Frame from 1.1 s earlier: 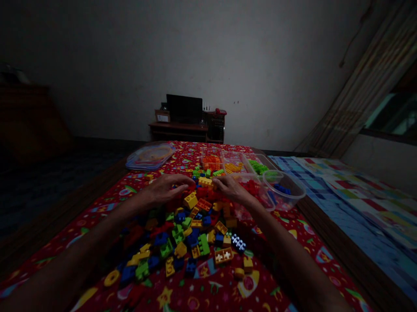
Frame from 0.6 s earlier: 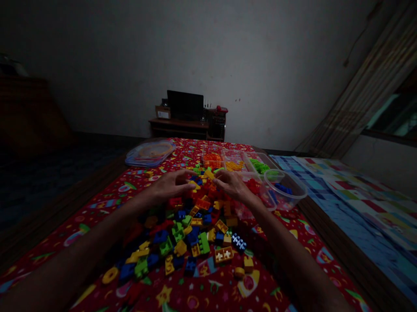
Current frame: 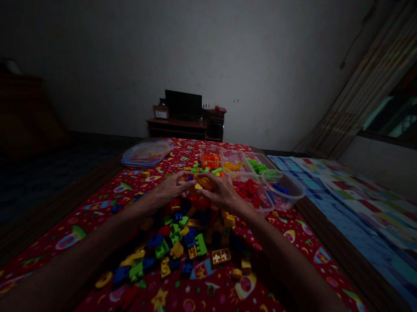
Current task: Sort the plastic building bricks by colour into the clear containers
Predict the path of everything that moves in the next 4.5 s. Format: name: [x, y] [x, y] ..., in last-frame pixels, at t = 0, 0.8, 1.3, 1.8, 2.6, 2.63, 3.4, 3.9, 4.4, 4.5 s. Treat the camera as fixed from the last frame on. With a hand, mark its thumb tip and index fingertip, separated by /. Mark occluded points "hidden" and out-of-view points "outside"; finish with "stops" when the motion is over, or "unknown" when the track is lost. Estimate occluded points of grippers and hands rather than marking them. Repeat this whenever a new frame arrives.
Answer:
pile of mixed plastic bricks: [186, 227] [186, 227] [186, 227] [186, 227] [175, 226] [175, 225] [183, 228] stops
yellow building brick: [205, 181] [203, 181] [235, 162] hidden hidden hidden hidden hidden hidden hidden
left hand: [199, 182]/[196, 177] [196, 180]/[198, 177] [188, 177]/[191, 175] [174, 170]/[175, 169] [158, 228]/[159, 204] [160, 226]/[160, 203] [200, 187]/[203, 175] [191, 188]/[190, 187] [190, 184]/[190, 179] [190, 183]/[191, 178]
right hand: [197, 191]/[194, 178] [207, 187]/[203, 179] [238, 156]/[240, 156] [199, 200]/[194, 197] [185, 226]/[176, 214] [186, 224]/[176, 213] [210, 197]/[203, 194] [201, 199]/[195, 196] [198, 198]/[196, 192] [199, 192]/[198, 184]

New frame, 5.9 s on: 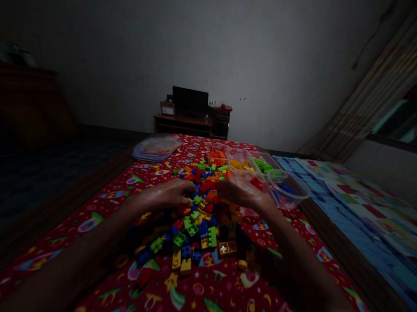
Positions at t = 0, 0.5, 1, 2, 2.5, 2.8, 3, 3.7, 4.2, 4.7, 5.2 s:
orange building brick: hidden hidden hidden hidden [206, 177] [204, 174] [214, 163] hidden hidden hidden hidden
left hand: [191, 202]/[194, 199] [191, 191]/[200, 181] [208, 188]/[205, 165] [200, 184]/[203, 179] [207, 188]/[207, 185] [207, 187]/[205, 185] [208, 186]/[206, 183] [198, 191]/[202, 187] [195, 185]/[200, 183] [187, 179]/[193, 176] [194, 186]/[198, 185]
right hand: [223, 195]/[222, 196] [226, 193]/[213, 182] [209, 194]/[204, 190] [215, 176]/[213, 177] [205, 184]/[210, 180] [203, 177]/[209, 174] [212, 173]/[210, 164] [227, 185]/[217, 179] [227, 176]/[217, 168] [214, 153]/[211, 148] [213, 191]/[207, 186]

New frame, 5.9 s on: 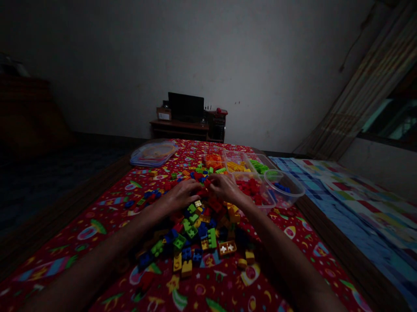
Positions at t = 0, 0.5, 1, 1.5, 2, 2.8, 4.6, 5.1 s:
pile of mixed plastic bricks: [192, 222] [192, 222] [192, 222] [192, 222] [193, 212] [192, 221] stops
red building brick: [207, 184] [199, 180] [212, 177] [253, 178] hidden hidden hidden hidden
left hand: [201, 196]/[203, 192] [199, 185]/[200, 172] [205, 186]/[202, 164] [213, 195]/[219, 187] [234, 246]/[238, 245] [202, 187]/[204, 172] [181, 205]/[185, 201] [193, 195]/[190, 195]
right hand: [211, 185]/[204, 184] [201, 182]/[195, 180] [209, 179]/[208, 178] [250, 170]/[249, 168] [247, 162]/[242, 164] [222, 185]/[214, 182] [203, 203]/[192, 202] [203, 196]/[199, 187]

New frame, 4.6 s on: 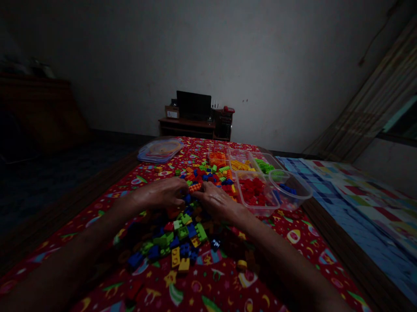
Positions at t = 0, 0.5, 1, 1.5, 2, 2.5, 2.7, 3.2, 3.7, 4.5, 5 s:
pile of mixed plastic bricks: [188, 221] [188, 221] [188, 221] [188, 221] [189, 215] [189, 210] [192, 207] [191, 204] [197, 201] [187, 208] [187, 208]
blue building brick: hidden [197, 187] [231, 164] [287, 182] hidden hidden hidden hidden hidden hidden hidden
long orange building brick: [195, 187] [195, 187] [195, 187] [195, 187] [195, 187] [195, 187] [195, 187] [195, 187] [191, 181] [186, 171] [177, 164]
left hand: [182, 201]/[187, 197] [194, 192]/[192, 191] [201, 179]/[198, 186] [202, 183]/[201, 184] unknown
right hand: [204, 200]/[193, 198] [204, 193]/[200, 183] [233, 168]/[228, 167] [287, 174]/[287, 174] [284, 155]/[280, 155] [264, 158]/[260, 159] [263, 159]/[259, 161] [261, 160]/[257, 162] [256, 162]/[252, 164] [216, 192]/[212, 194] [172, 205]/[170, 204]

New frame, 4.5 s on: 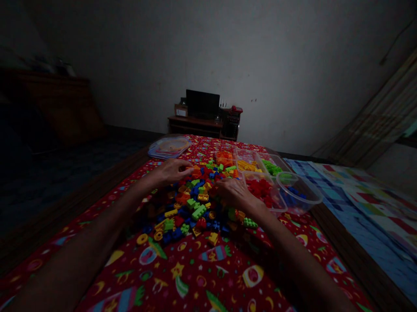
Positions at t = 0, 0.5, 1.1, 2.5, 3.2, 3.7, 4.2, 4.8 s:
long orange building brick: [194, 169] [186, 162] [196, 168] hidden hidden hidden hidden hidden
left hand: [195, 172]/[193, 174] [187, 164]/[187, 165] [204, 180]/[204, 171] [189, 180]/[192, 174] [195, 173]/[197, 167] [208, 177]/[209, 172] [205, 173]/[204, 171] [205, 166]/[202, 163]
right hand: [222, 191]/[218, 193] [179, 201]/[177, 200] [206, 178]/[201, 169] [207, 172]/[202, 173] [216, 171]/[210, 161] [206, 184]/[201, 164] [217, 173]/[211, 157] [205, 177]/[202, 168]

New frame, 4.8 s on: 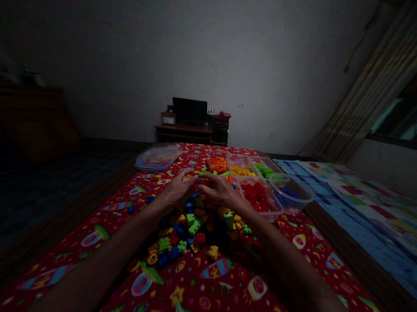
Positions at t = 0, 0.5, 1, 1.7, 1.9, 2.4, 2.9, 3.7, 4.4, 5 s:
left hand: [199, 175]/[196, 172] [190, 168]/[190, 163] [173, 185]/[174, 180] [176, 189]/[179, 187] [183, 187]/[183, 182] [194, 185]/[193, 178] [199, 192]/[198, 180] [193, 188]/[196, 184] [199, 192]/[202, 194] [207, 182]/[202, 179]
right hand: [200, 186]/[197, 178] [223, 177]/[225, 182] [253, 169]/[251, 169] [216, 196]/[212, 197] [216, 195]/[213, 192] [201, 191]/[202, 183] [203, 182]/[204, 180] [250, 171]/[249, 167] [218, 191]/[212, 184] [210, 186]/[208, 181]

